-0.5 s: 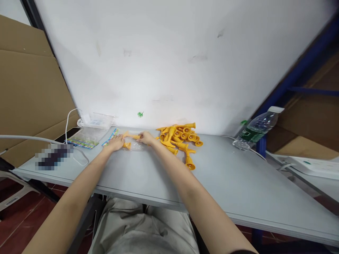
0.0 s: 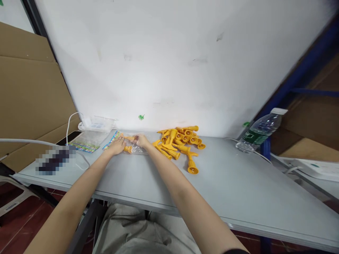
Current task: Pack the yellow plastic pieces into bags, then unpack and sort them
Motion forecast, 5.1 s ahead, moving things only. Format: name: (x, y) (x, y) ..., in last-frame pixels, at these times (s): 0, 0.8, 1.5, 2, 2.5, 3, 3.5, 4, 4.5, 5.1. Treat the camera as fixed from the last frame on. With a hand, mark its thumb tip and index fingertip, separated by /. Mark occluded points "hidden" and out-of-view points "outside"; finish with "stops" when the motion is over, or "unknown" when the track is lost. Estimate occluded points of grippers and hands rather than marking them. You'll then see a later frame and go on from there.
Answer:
yellow plastic toy hammer: hidden (159, 152) (159, 152) (159, 152) (156, 145) (149, 140) (145, 144) (147, 144) (145, 144) (143, 144)
right hand: (132, 141)/(131, 139) (155, 135)/(153, 136) (162, 149)/(160, 146) (157, 144)/(159, 142) (158, 149)/(158, 149) (149, 136)/(150, 135) (151, 146)/(151, 145) (151, 148)/(152, 150) (153, 146)/(153, 149) (153, 146)/(151, 149)

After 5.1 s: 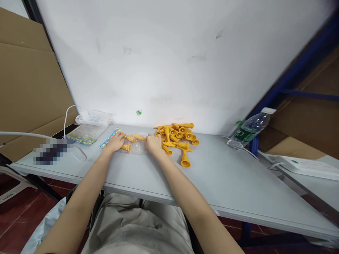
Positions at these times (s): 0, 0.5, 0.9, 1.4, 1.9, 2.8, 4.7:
clear plastic bag with colorful header: (131, 142) (129, 137) (130, 134) (131, 135) (130, 135) (129, 136) (128, 137)
yellow plastic toy hammer: (126, 147) (127, 142) (126, 140) (126, 140) (126, 140) (126, 141) (128, 142)
yellow plastic toy hammer: (139, 138) (134, 134) (132, 132) (132, 132) (131, 132) (132, 133) hidden
yellow plastic toy hammer: (166, 150) (166, 150) (166, 150) (162, 147) (150, 135) (147, 133) (137, 139)
left hand: (122, 138)/(125, 134) (122, 133)/(121, 128) (123, 131)/(121, 127) (123, 131)/(120, 126) (122, 131)/(120, 127) (123, 132)/(120, 127) (127, 132)/(122, 128)
right hand: (149, 140)/(147, 143) (138, 137)/(135, 135) (152, 135)/(148, 134) (166, 148)/(153, 145) (155, 137)/(153, 138) (151, 134)/(149, 134) (135, 133)/(135, 138)

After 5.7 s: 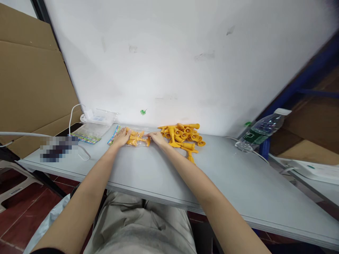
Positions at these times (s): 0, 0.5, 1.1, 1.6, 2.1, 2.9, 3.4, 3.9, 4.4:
yellow plastic toy hammer: (142, 140) (139, 139) (135, 140) (134, 140) (133, 140) hidden hidden hidden hidden
yellow plastic toy hammer: (190, 155) (190, 155) (190, 155) (190, 155) (190, 155) (192, 163) (191, 149) (185, 136) (156, 137)
right hand: (148, 134)/(143, 136) (141, 138)/(141, 138) (139, 135)/(139, 133) (163, 139)/(162, 140) (181, 153)/(185, 152) (195, 160)/(186, 158) (193, 151)/(190, 149) (185, 137)/(184, 135) (160, 137)/(159, 138)

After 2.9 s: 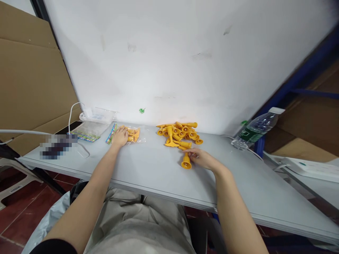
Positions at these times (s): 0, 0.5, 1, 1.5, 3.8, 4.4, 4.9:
yellow plastic toy hammer: (186, 158) (186, 145) (180, 133) (153, 134) (134, 134) hidden hidden
left hand: (126, 132)/(128, 129) (126, 132)/(128, 129) (126, 132)/(128, 129) (127, 132)/(128, 129) (117, 127)/(119, 122) (119, 132)/(122, 127) (122, 131)/(125, 130)
right hand: (192, 158)/(183, 155) (190, 149)/(188, 147) (182, 135)/(182, 133) (158, 135)/(157, 136) (138, 135)/(137, 133) (140, 128)/(139, 132) (142, 136)/(141, 138)

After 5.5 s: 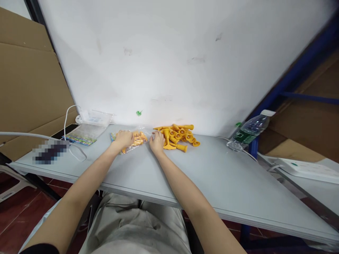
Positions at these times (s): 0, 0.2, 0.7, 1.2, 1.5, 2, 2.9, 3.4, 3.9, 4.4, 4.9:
clear plastic bag with colorful header: (131, 140) (132, 142) (134, 146) (138, 149) (138, 148) (137, 151) (152, 142) (222, 137) (216, 139) (210, 140) (210, 141)
left hand: (132, 136)/(131, 139) (136, 131)/(136, 129) (134, 133)/(131, 130) (135, 134)/(131, 135) (132, 132)/(132, 133) (130, 133)/(129, 135) (142, 120)/(147, 123) (127, 134)/(130, 131) (127, 136)/(130, 133) stops
right hand: (152, 137)/(151, 134) (153, 138)/(151, 134) (151, 137)/(152, 136) (150, 134)/(151, 134) (151, 136)/(152, 135) (153, 137)/(152, 140) (161, 132)/(162, 131) (226, 138)/(231, 137) unknown

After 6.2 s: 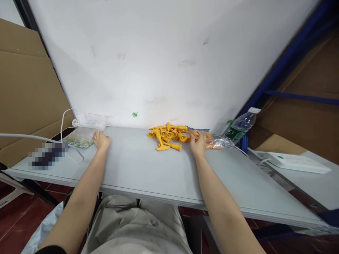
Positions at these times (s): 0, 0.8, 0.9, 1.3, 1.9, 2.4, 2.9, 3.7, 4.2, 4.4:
clear plastic bag with colorful header: (83, 137) (84, 133) (84, 130) (125, 125) (123, 136) (120, 135) (121, 135) (120, 135) stops
yellow plastic toy hammer: (159, 140) (159, 140) (159, 140) (159, 140) (159, 140) (159, 142) (148, 133) (146, 145) (147, 143) (145, 142)
left hand: (106, 137)/(104, 132) (93, 130)/(93, 130) (93, 125)/(93, 124) (120, 136)/(129, 134) (128, 140)/(127, 139) (124, 141)/(125, 138) (124, 142)/(125, 138) (121, 141)/(126, 137) (134, 144)/(133, 143) (134, 143)/(135, 143)
right hand: (193, 136)/(196, 131) (190, 136)/(192, 132) (191, 136)/(192, 132) (191, 136)/(192, 132) (165, 139)/(159, 136) (163, 144)/(156, 140) (150, 136)/(147, 135) (152, 149)/(152, 143) (153, 146)/(152, 146) (150, 144)/(149, 142)

